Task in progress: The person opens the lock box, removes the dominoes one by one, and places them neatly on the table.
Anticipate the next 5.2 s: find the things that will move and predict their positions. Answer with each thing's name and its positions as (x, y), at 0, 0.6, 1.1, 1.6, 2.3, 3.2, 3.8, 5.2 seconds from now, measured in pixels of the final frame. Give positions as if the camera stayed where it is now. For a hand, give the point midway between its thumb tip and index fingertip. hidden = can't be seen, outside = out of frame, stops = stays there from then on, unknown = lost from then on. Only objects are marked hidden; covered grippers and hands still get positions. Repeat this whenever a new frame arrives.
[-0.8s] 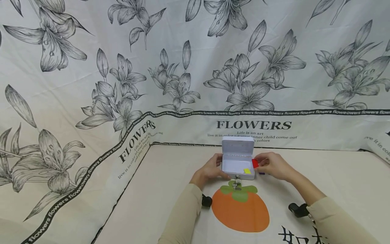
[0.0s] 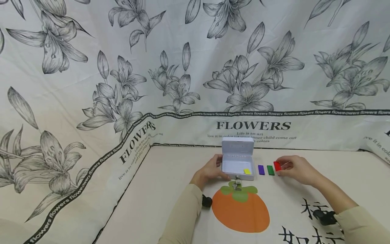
red domino: (277, 166) (299, 167) (298, 170) stops
right hand: (281, 168) (302, 170) (303, 171) (302, 171) (307, 171) (284, 168) (259, 165) (249, 168)

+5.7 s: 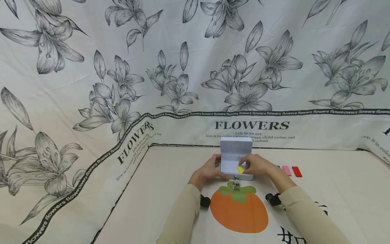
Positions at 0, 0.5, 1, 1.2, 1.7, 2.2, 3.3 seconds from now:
yellow domino: (241, 169) (241, 166) (245, 162) (246, 162) (256, 161) (282, 164) (306, 167)
right hand: (246, 170) (246, 167) (248, 164) (250, 164) (260, 162) (285, 166) (311, 168)

